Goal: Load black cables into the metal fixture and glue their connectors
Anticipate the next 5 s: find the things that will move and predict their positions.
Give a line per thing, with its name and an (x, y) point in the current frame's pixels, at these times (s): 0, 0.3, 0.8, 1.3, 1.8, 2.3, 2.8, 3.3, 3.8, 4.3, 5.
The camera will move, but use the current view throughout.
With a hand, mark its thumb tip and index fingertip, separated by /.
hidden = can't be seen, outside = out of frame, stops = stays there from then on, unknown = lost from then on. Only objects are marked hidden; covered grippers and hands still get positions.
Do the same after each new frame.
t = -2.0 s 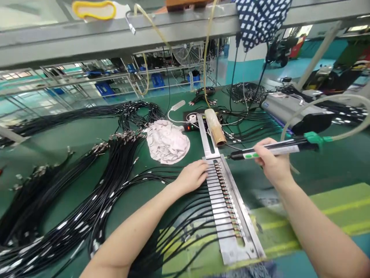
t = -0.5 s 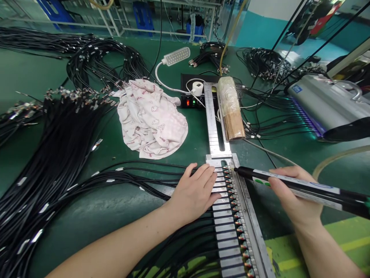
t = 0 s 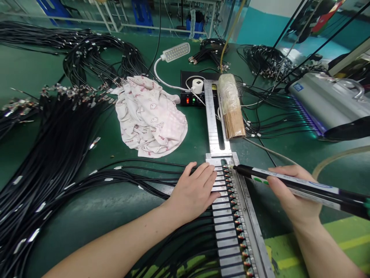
black glue dispenser pen with hose: (304, 188) (303, 189) (304, 189) (304, 190) (306, 190) (315, 201) (309, 198) (310, 199) (309, 198) (318, 202) (311, 200)
right hand: (265, 175)/(269, 172) (266, 175)/(269, 172) (266, 175)/(270, 172) (266, 176)/(271, 174) (267, 177)/(272, 175) (277, 184)/(281, 181) (269, 181)/(274, 179) (269, 182)/(275, 181) (271, 183)/(276, 181) (281, 185)/(284, 182) (272, 185)/(276, 184)

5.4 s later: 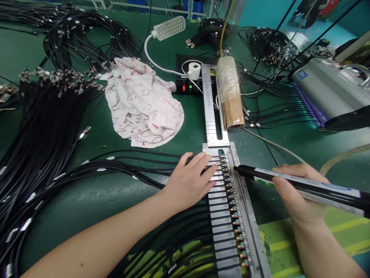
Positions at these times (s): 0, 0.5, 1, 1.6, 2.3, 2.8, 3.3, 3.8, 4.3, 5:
black glue dispenser pen with hose: (308, 190) (310, 190) (341, 210) (313, 199) (313, 200) (315, 201) (327, 207) (318, 207) (317, 205) (320, 207)
right hand: (271, 176)/(275, 174) (270, 175)/(274, 173) (291, 190)/(297, 184) (272, 182)/(277, 178) (273, 183)/(278, 181) (273, 184)/(278, 182) (299, 192)/(299, 185) (276, 188)/(281, 185) (274, 188)/(279, 185) (276, 189)/(281, 187)

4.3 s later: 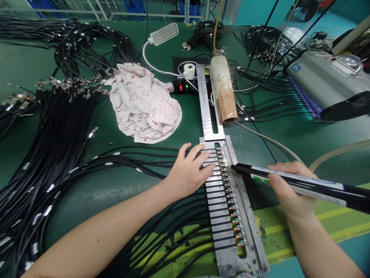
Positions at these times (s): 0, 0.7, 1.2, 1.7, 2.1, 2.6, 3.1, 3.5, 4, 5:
black glue dispenser pen with hose: (302, 185) (304, 186) (305, 186) (312, 191) (307, 190) (308, 190) (310, 193) (311, 192) (318, 196) (314, 195)
left hand: (210, 170)/(213, 165) (209, 170)/(213, 165) (210, 171)/(213, 165) (212, 174)/(212, 171) (213, 174)/(209, 173) (213, 175)/(209, 173) (213, 174)/(209, 173) (212, 174)/(209, 173) (220, 186)/(215, 176) (221, 188)/(208, 181)
right hand: (266, 173)/(270, 169) (266, 174)/(271, 171) (267, 174)/(271, 173) (275, 178)/(276, 174) (268, 176)/(271, 175) (268, 177)/(272, 175) (269, 178)/(273, 176) (269, 180)/(272, 176) (278, 183)/(279, 180) (271, 181)/(275, 179)

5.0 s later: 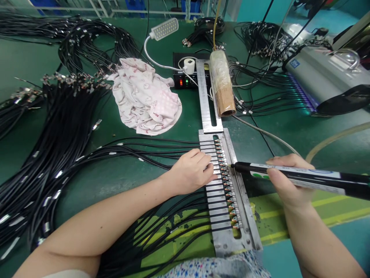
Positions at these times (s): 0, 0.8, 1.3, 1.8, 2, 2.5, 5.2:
black glue dispenser pen with hose: (304, 178) (307, 177) (328, 194) (308, 189) (307, 188) (308, 189) (312, 195)
left hand: (219, 175)/(206, 170) (218, 175)/(206, 170) (217, 184)/(210, 171) (215, 185)/(209, 172) (215, 184)/(208, 172) stops
right hand: (265, 168)/(268, 165) (266, 167)/(269, 164) (293, 179)/(295, 175) (272, 175)/(275, 173) (270, 174)/(273, 173) (272, 176)/(274, 175) (277, 183)/(277, 180)

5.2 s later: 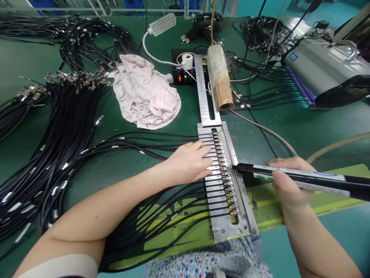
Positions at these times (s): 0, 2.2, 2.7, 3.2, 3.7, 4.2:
black glue dispenser pen with hose: (305, 179) (313, 184) (311, 184) (310, 183) (309, 184) (314, 185)
left hand: (212, 171)/(209, 163) (212, 172)/(207, 164) (212, 173)/(207, 164) (211, 174)/(208, 163) (211, 173)/(208, 164) (214, 179)/(208, 163)
right hand: (272, 170)/(272, 167) (282, 178)/(282, 173) unknown

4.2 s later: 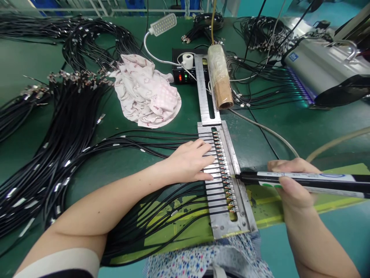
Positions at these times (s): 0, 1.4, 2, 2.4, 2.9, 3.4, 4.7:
black glue dispenser pen with hose: (311, 182) (307, 183) (311, 183) (311, 183) (308, 183) (309, 184) (328, 207)
left hand: (213, 177)/(208, 162) (212, 178)/(208, 162) (213, 177)/(208, 162) (213, 184)/(209, 161) (212, 184)/(208, 161) (212, 184)/(209, 161) (222, 229)/(214, 197)
right hand: (278, 179)/(279, 171) (277, 180)/(277, 173) (284, 178)/(283, 171) (281, 182)/(279, 174) (276, 181)/(276, 174) (278, 183)/(277, 175) (289, 196)/(287, 190)

